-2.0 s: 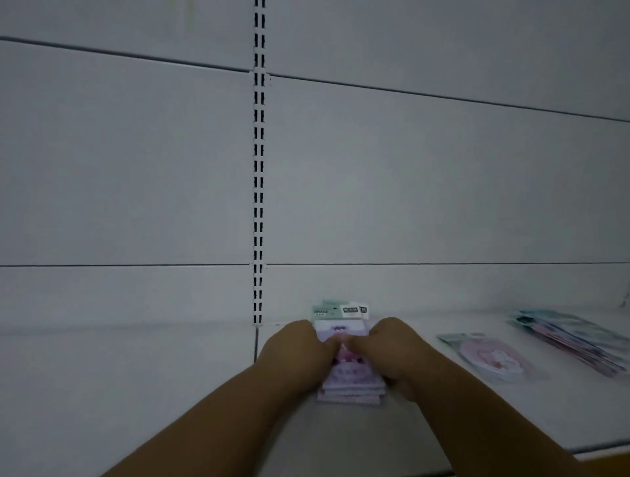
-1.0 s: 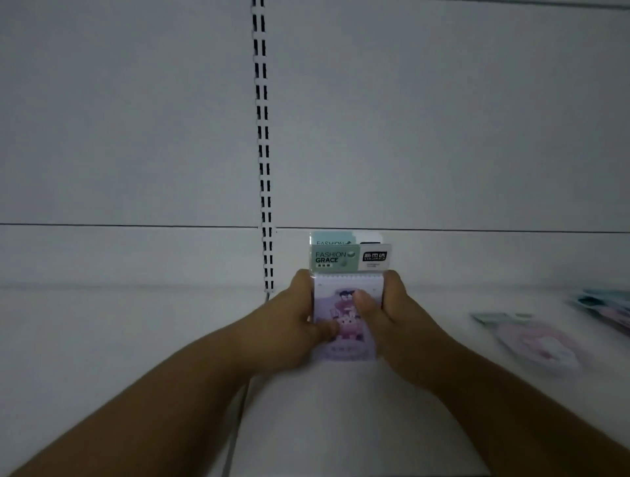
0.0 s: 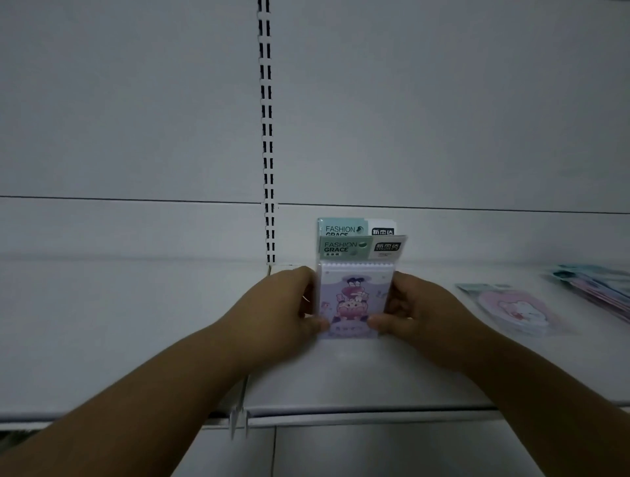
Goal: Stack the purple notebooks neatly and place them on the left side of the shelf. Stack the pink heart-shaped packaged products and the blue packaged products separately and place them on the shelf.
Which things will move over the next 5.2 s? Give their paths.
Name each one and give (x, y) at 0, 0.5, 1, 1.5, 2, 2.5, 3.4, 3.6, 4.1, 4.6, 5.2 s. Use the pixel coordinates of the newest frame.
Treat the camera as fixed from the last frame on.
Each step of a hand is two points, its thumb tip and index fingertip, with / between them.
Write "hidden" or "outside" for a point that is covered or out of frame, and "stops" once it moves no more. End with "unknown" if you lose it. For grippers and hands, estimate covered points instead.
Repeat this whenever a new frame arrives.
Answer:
stack of purple notebooks: (354, 289) (350, 279) (344, 310) (341, 311) (344, 308) stops
left hand: (330, 320)/(328, 287) (331, 320)/(322, 288) (330, 312)/(309, 321) (315, 339)/(303, 345) (315, 337)/(306, 345) (321, 340)/(308, 342) (320, 336)/(305, 339) (319, 333)/(304, 339) (316, 318)/(303, 330) (340, 312)/(323, 321) (517, 329)/(486, 305)
right hand: (365, 320)/(364, 288) (366, 313)/(365, 293) (357, 302)/(382, 334) (369, 344)/(382, 348) (373, 340)/(388, 349) (377, 341)/(393, 349) (377, 342)/(390, 350) (377, 339)/(390, 350) (383, 323)/(390, 331) (424, 306)/(428, 317) (558, 322)/(554, 307)

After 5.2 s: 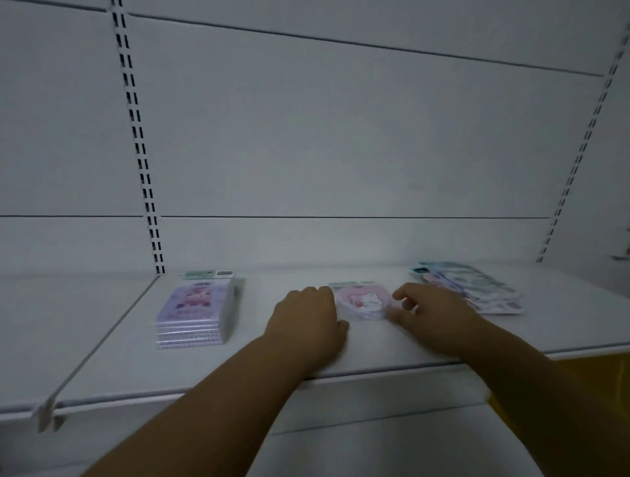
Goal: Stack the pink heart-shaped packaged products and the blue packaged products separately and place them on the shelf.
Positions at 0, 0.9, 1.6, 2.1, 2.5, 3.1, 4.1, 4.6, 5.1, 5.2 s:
pink heart-shaped packets: (363, 300) (327, 310) (328, 308) (325, 318) stops
stack of blue cartoon packets: (470, 285) (470, 285) (470, 285) (470, 285) (470, 285) (470, 285) (456, 290) (441, 264) (443, 276) (444, 276)
left hand: (347, 314)/(332, 297) (297, 315)/(299, 308) (299, 315)/(303, 310) (296, 325)/(298, 321) (298, 326)/(301, 323) (301, 322)/(308, 323) (473, 277)/(446, 281) (463, 276)/(459, 251) (453, 276)/(442, 254) (451, 286)/(442, 259)
right hand: (384, 306)/(391, 295) (359, 321)/(360, 324) (360, 316)/(357, 319) (357, 329)/(357, 335) (356, 331)/(355, 332) (344, 323)/(341, 319) (483, 275)/(489, 279) (474, 263)/(468, 251) (476, 267)/(460, 257) (475, 271)/(461, 259)

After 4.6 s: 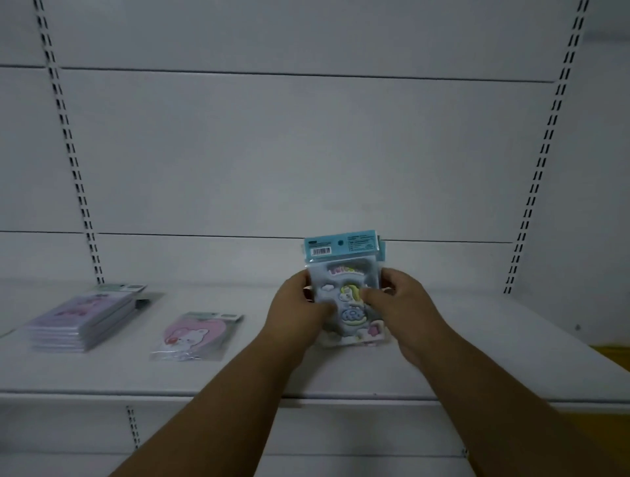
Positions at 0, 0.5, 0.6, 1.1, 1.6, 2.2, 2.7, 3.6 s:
stack of blue cartoon packets: (346, 289) (319, 302) (321, 302) (320, 302) (317, 323) (313, 326) stops
left hand: (337, 302)/(333, 275) (311, 302)/(310, 278) (310, 312)/(310, 284) (301, 329)/(298, 311) (297, 312)/(282, 331) (287, 342)/(278, 345) (283, 342)/(274, 348) (285, 333)/(272, 343)
right hand: (358, 290)/(361, 277) (328, 294)/(337, 282) (327, 297)/(336, 284) (330, 309)/(334, 310) (335, 301)/(348, 330) (340, 348)/(355, 359) (340, 351)/(355, 360) (346, 347)/(355, 357)

